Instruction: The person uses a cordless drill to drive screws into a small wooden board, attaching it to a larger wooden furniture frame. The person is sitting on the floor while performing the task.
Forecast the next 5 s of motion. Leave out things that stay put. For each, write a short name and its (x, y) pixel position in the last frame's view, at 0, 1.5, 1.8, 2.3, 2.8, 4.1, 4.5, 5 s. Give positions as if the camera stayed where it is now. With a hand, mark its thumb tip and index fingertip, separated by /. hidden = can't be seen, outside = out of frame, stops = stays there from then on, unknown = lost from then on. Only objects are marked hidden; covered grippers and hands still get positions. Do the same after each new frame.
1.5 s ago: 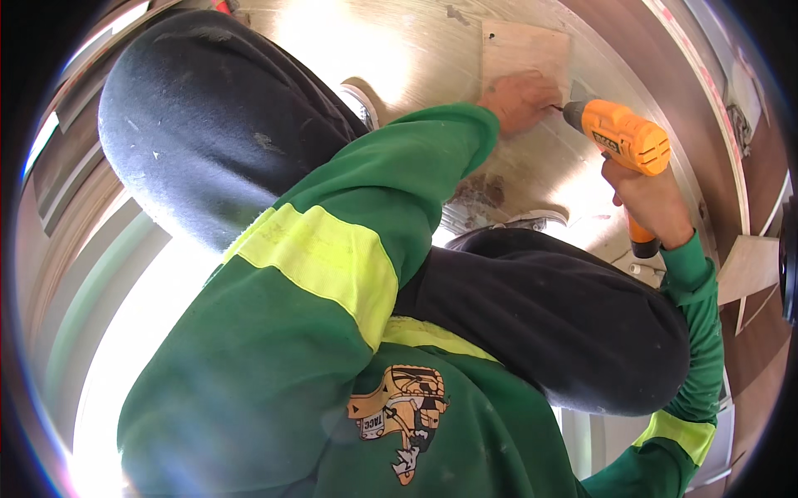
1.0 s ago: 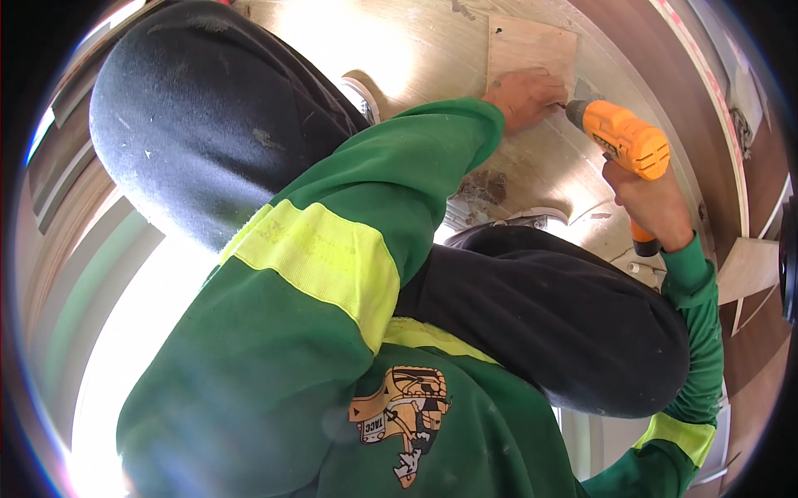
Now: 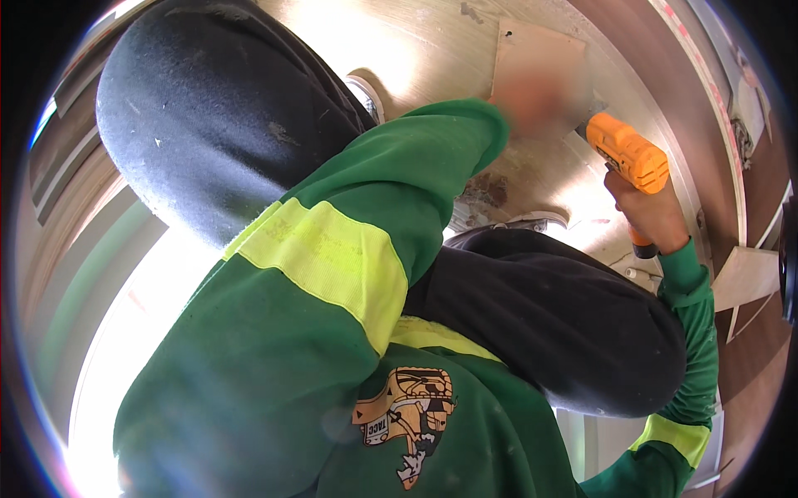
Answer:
orange cordless drill: (626, 154) (776, 311) (759, 378) (612, 157) (580, 158) (602, 182) stops
small plywood board: (540, 62) (546, 82) hidden hidden hidden hidden hidden hidden
left hand: (561, 115)/(559, 107) (520, 79)/(544, 56) unknown
right hand: (613, 176)/(609, 160) (754, 297)/(763, 279) (752, 327)/(771, 310) (612, 180)/(630, 174) (581, 184)/(600, 175) unknown

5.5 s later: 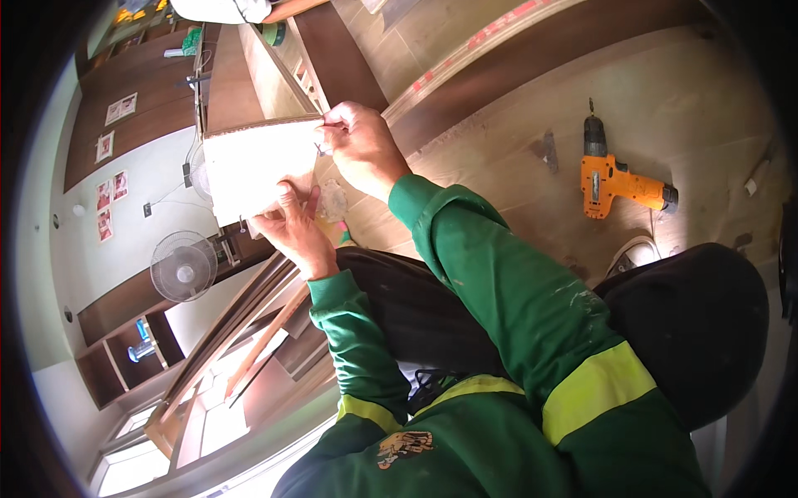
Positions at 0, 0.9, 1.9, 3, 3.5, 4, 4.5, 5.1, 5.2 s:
orange cordless drill: (608, 181) (608, 181) (608, 181) (608, 181) (608, 181) (613, 175) (533, 175) (462, 212) (467, 205)
small plywood board: (259, 166) (260, 167) (258, 168) (273, 162) (284, 153) (288, 146) (309, 130) stops
left hand: (281, 185)/(268, 190) (281, 184)/(266, 191) (278, 186)/(267, 193) (326, 201)/(347, 178) (314, 154)/(345, 130) (325, 147)/(347, 130) (350, 134)/(359, 126) (356, 127)/(359, 129) (356, 125)/(359, 128)
right hand: (325, 128)/(322, 126) (329, 128)/(327, 120) (324, 128)/(325, 119) (325, 129)/(325, 119) (368, 123)/(386, 101) (630, 193)/(634, 161) (514, 181)/(512, 161) (465, 217)/(459, 198) (468, 211)/(464, 194)

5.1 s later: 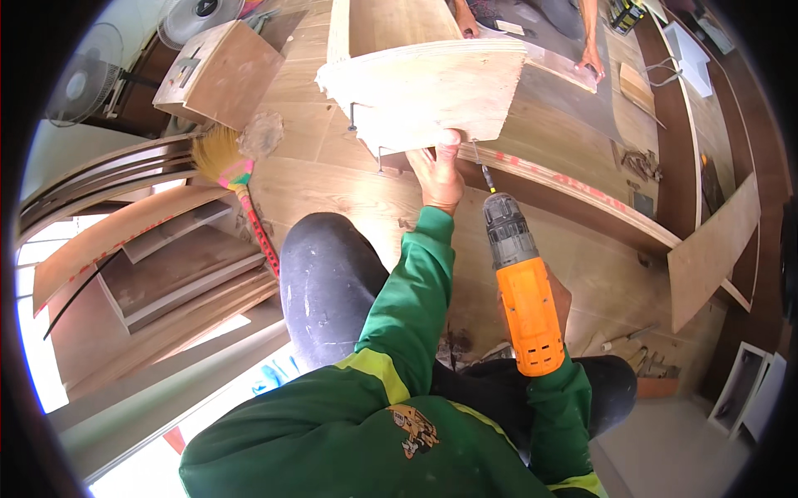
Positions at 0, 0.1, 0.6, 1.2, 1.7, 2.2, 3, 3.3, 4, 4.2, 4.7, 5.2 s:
orange cordless drill: (524, 289) (527, 286) (515, 286) (507, 289) (505, 287) (501, 283) (633, 349) (665, 317) (649, 307) (654, 299) (575, 326) (577, 327)
small plywood board: (426, 95) (432, 95) (433, 95) (437, 96) (430, 97) (428, 96) (422, 101) (429, 101) (429, 103) (429, 103) (404, 108) (393, 109)
left hand: (448, 134)/(433, 132) (452, 135)/(437, 133) (452, 134)/(439, 135) (448, 136)/(434, 134) (448, 138)/(429, 128) (449, 139)/(427, 120) (391, 135)/(406, 134) (384, 132)/(396, 122) (363, 242)/(341, 218) (300, 197)/(257, 137) (357, 156)/(330, 115) (339, 122)/(363, 52)
right hand: (505, 287)/(511, 273) (506, 283)/(512, 271) (500, 286)/(510, 270) (503, 282)/(516, 278) (499, 279)/(515, 277) (499, 279)/(508, 269) (579, 331)/(594, 314) (629, 311)/(652, 291) (623, 301)/(626, 284) (626, 291)/(640, 279) (539, 326)/(555, 295) (530, 300)/(555, 274)

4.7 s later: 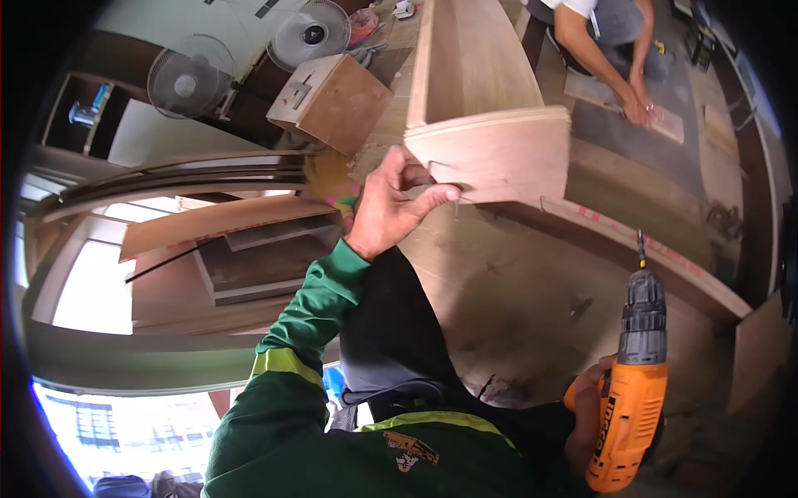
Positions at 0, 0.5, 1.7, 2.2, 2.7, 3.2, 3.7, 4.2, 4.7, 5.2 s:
orange cordless drill: (631, 396) (637, 393) (614, 395) (600, 402) (601, 402) (598, 400) (601, 398) (599, 395) (614, 382) (622, 385)
small plywood board: (495, 157) (482, 158) (505, 150) stops
left hand: (455, 197)/(434, 154) (434, 166)/(455, 102) (462, 138)/(476, 96) (459, 128)/(469, 92) (458, 127)/(465, 96) (455, 130)/(468, 99) (455, 130)/(465, 100) (456, 124)/(460, 96) (457, 135)/(460, 81) (463, 132)/(453, 94)
right hand: (598, 390)/(622, 360) (591, 361)/(620, 338) (564, 367)/(588, 343) (551, 367)/(574, 354) (545, 377)/(574, 348) (540, 377)/(569, 350) (542, 376)/(570, 348) (547, 364)/(574, 345) (564, 366)/(587, 339) (572, 365)/(597, 341)

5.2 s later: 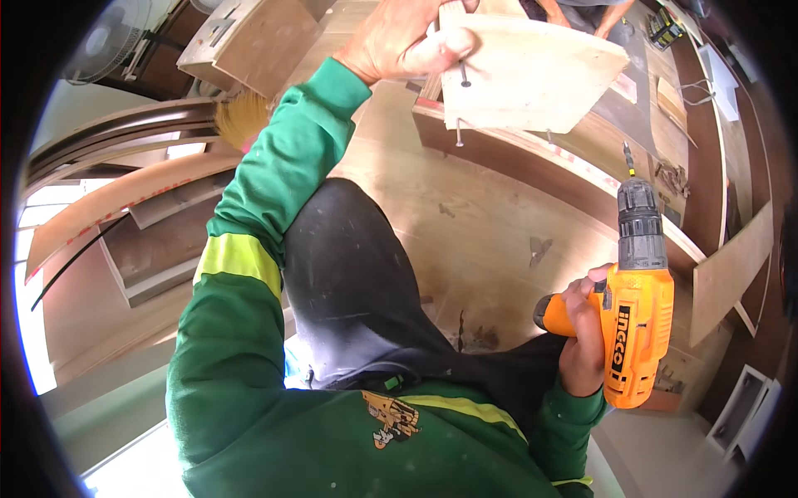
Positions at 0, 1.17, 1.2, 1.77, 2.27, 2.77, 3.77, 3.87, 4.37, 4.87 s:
orange cordless drill: (636, 311) (558, 275) (559, 273) (565, 270) (563, 275) (556, 277) (550, 275) (548, 275) (540, 270) (546, 256)
small plywood board: (526, 75) (545, 74) (546, 71) (546, 66) (539, 70) (543, 76) (546, 87) (546, 88) (543, 86) (555, 88)
left hand: (474, 47)/(456, 10) (487, 55)/(487, 7) (486, 55)/(487, 5) (488, 48)/outside (499, 46)/outside (495, 62)/(498, 11) (498, 76)/(499, 25) (496, 79)/(497, 28) (504, 71)/(498, 24) (505, 66)/(493, 27)
right hand: (581, 299)/(605, 272) (513, 273)/(526, 249) (513, 273)/(526, 249) (528, 264)/(542, 239) (538, 267)/(547, 247) (523, 266)/(540, 243) (529, 268)/(537, 250) (519, 268)/(539, 246) (510, 263)/(534, 242) (522, 246)/(551, 230)

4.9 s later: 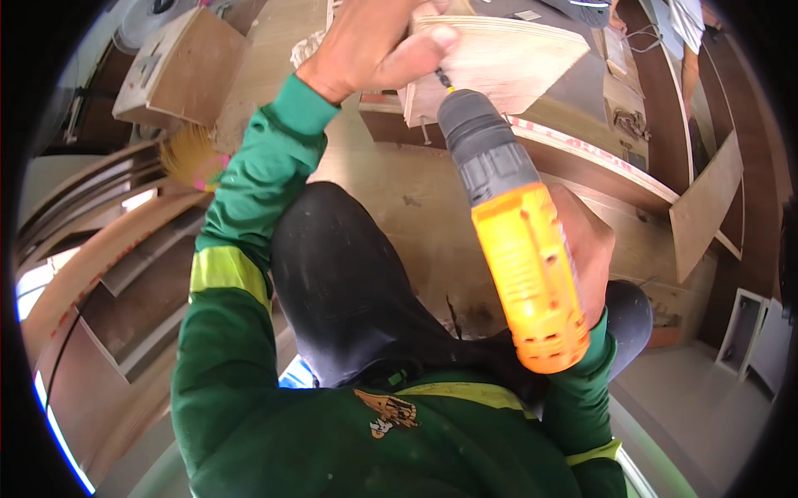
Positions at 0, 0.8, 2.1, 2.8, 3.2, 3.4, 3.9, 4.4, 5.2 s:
orange cordless drill: (520, 243) (635, 259) (564, 261) (516, 205) (500, 211) (519, 211) (511, 289) (485, 260) (474, 251)
small plywood board: (501, 65) (470, 57) (473, 49) (473, 49) (480, 50) (477, 50) (470, 68) (481, 59) (481, 54)
left hand: (442, 50)/(423, 9) (404, 53)/(403, 8) (479, 104)/(501, 143) (378, 83)/outside (384, 66)/outside (373, 70)/outside (351, 72)/(374, 48) (375, 97)/(397, 34) (391, 102)/(398, 34)
right hand: (494, 238)/(521, 215) (596, 248)/(612, 226) (510, 268)/(534, 235) (461, 239)/(469, 218) (444, 229)/(455, 211) (460, 223)/(468, 198) (471, 274)/(482, 251) (425, 274)/(426, 246) (412, 258)/(418, 224)

